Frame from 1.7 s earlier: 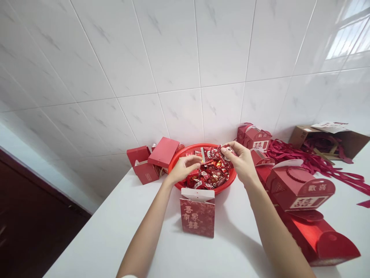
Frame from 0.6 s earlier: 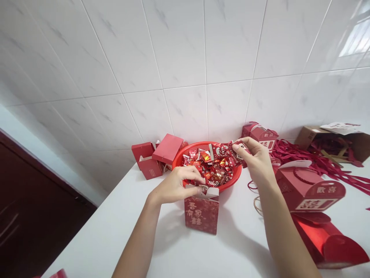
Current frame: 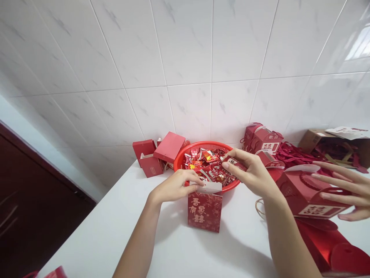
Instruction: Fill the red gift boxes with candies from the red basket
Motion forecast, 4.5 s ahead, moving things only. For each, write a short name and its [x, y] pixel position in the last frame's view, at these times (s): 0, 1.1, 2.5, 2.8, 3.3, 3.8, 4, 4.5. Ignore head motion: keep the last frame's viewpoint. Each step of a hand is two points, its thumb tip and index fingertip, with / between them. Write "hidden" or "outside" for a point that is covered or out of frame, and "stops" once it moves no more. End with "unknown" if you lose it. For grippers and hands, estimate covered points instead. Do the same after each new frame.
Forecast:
red floral gift box with gold characters: [205, 208] [205, 210] [233, 177] [334, 151] [293, 163] stops
plain red gift box with oval window: [170, 148] [170, 148] [170, 148] [170, 148] [170, 148] [169, 141] [169, 139] [196, 166]
left hand: [200, 187]/[208, 190] [198, 205]/[203, 197] [194, 173]/[201, 169] [170, 158]/[175, 157] [139, 148]/[137, 146] unknown
right hand: [223, 162]/[224, 165] [200, 188]/[199, 190] [257, 153]/[252, 157] outside/[369, 134] [302, 164]/[297, 164] [286, 150]/[284, 144] [255, 163]/[250, 154] [185, 199]/[188, 185]

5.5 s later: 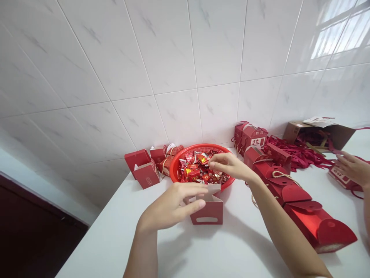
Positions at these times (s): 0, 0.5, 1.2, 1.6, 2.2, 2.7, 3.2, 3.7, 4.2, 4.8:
left hand: [205, 199]/[213, 199] [202, 189]/[202, 189] [201, 185]/[205, 179] [207, 185]/[203, 185] [206, 168]/[202, 175] [203, 168]/[204, 161] [199, 173]/[205, 166] [201, 191]/[207, 178] [200, 191]/[203, 185] [200, 191]/[204, 179]
right hand: [209, 165]/[209, 170] [208, 186]/[201, 175] [210, 180]/[203, 173] [208, 173]/[204, 167] [214, 161]/[210, 155] [212, 162]/[208, 158] [215, 153]/[218, 155] [219, 151]/[221, 153] stops

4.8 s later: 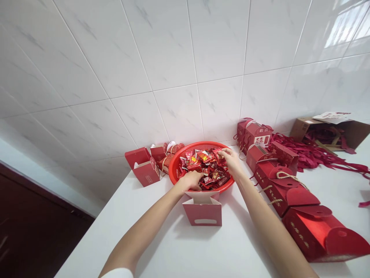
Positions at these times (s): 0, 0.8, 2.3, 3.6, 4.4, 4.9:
handful of red wrapped candies: [220, 155] [220, 156] [219, 156] [213, 159] [212, 160] [217, 155]
left hand: [199, 191]/[204, 179] [200, 189]/[203, 183] [205, 170]/[205, 160] [203, 163]/[203, 156] [208, 165]/[204, 160] [187, 162]/[190, 162]
right hand: [219, 152]/[220, 153] [218, 152]/[219, 154] [216, 151]/[218, 154] [210, 158]/[214, 158] [209, 163]/[210, 162] [214, 154]/[217, 156]

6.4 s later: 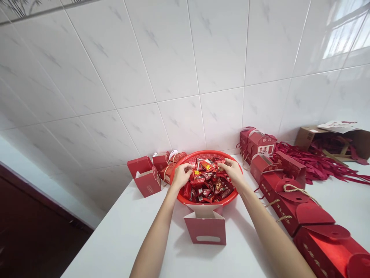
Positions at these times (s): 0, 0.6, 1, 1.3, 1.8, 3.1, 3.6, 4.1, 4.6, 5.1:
handful of red wrapped candies: [220, 164] [221, 165] [221, 165] [221, 165] [221, 164] [214, 169] [210, 172] [215, 169] stops
left hand: [191, 170]/[194, 168] [193, 176]/[194, 179] [200, 209]/[207, 210] [203, 221]/[208, 219] [192, 201]/[198, 194] [204, 168]/[203, 174] [203, 169]/[205, 174] [200, 191]/[204, 186] [201, 171]/[200, 166] [201, 173]/[201, 169]
right hand: [216, 162]/[218, 165] [217, 161]/[220, 165] [217, 161]/[219, 166] [217, 161]/[220, 165] [217, 161]/[223, 166] [211, 166]/[215, 170] [208, 173]/[212, 176] [213, 164]/[220, 168] [211, 166]/[214, 169] [211, 167]/[214, 170]

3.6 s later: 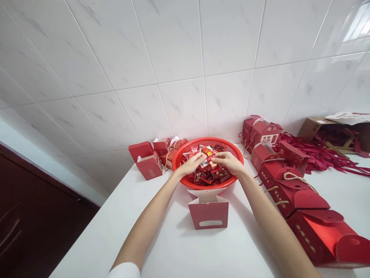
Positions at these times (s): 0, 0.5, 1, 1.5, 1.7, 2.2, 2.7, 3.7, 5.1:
handful of red wrapped candies: [212, 158] [217, 155] [215, 156] [215, 156] [223, 152] [228, 151] [227, 150] [228, 150] [232, 147]
left hand: [205, 155]/[207, 160] [201, 176]/[205, 172] [202, 157]/[201, 153] [203, 159]/[203, 156] [202, 172]/[203, 175] [201, 170]/[209, 161] [202, 175]/[209, 168] [202, 161]/[197, 165] [214, 167]/[218, 157]
right hand: [210, 159]/[214, 163] [215, 150]/[222, 155] [214, 152]/[216, 155] [213, 154]/[216, 156] [219, 147]/[224, 152] [223, 146]/[227, 148] [223, 145]/[227, 149] [223, 146]/[227, 149] [230, 143]/[233, 147]

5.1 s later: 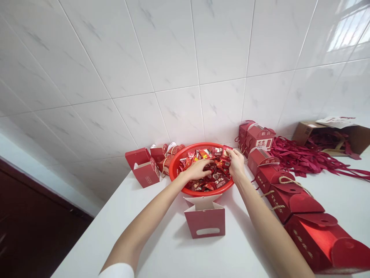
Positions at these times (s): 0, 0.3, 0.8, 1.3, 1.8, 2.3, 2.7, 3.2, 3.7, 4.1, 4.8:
plain red gift box with oval window: [205, 219] [205, 219] [205, 219] [205, 219] [206, 215] [206, 215] [206, 213] [201, 206] [198, 197] [284, 136] [290, 161]
handful of red wrapped candies: [228, 152] [228, 151] [226, 148] [227, 152] [210, 182] [204, 233] [204, 233] [201, 225] [199, 216] [266, 154] hidden
red wrapped candy: hidden hidden [200, 171] [200, 190] hidden hidden hidden hidden hidden hidden hidden
left hand: [211, 173]/[215, 163] [217, 171]/[219, 167] [205, 176]/[209, 177] [199, 199]/[202, 205] [199, 203]/[205, 190] [199, 206]/[205, 190] [197, 206]/[204, 190] [190, 182]/[196, 170] [180, 175]/[182, 183] [175, 175]/[178, 174] [112, 163]/[111, 160]
right hand: [225, 149]/[228, 153] [226, 149]/[230, 153] [224, 145]/[228, 149] [224, 146]/[227, 150] [206, 176]/[211, 184] [197, 180]/[193, 184] [205, 176]/[198, 173] [206, 179]/[201, 171] [203, 171]/[201, 173] [322, 123]/[320, 122] [297, 156]/[302, 160]

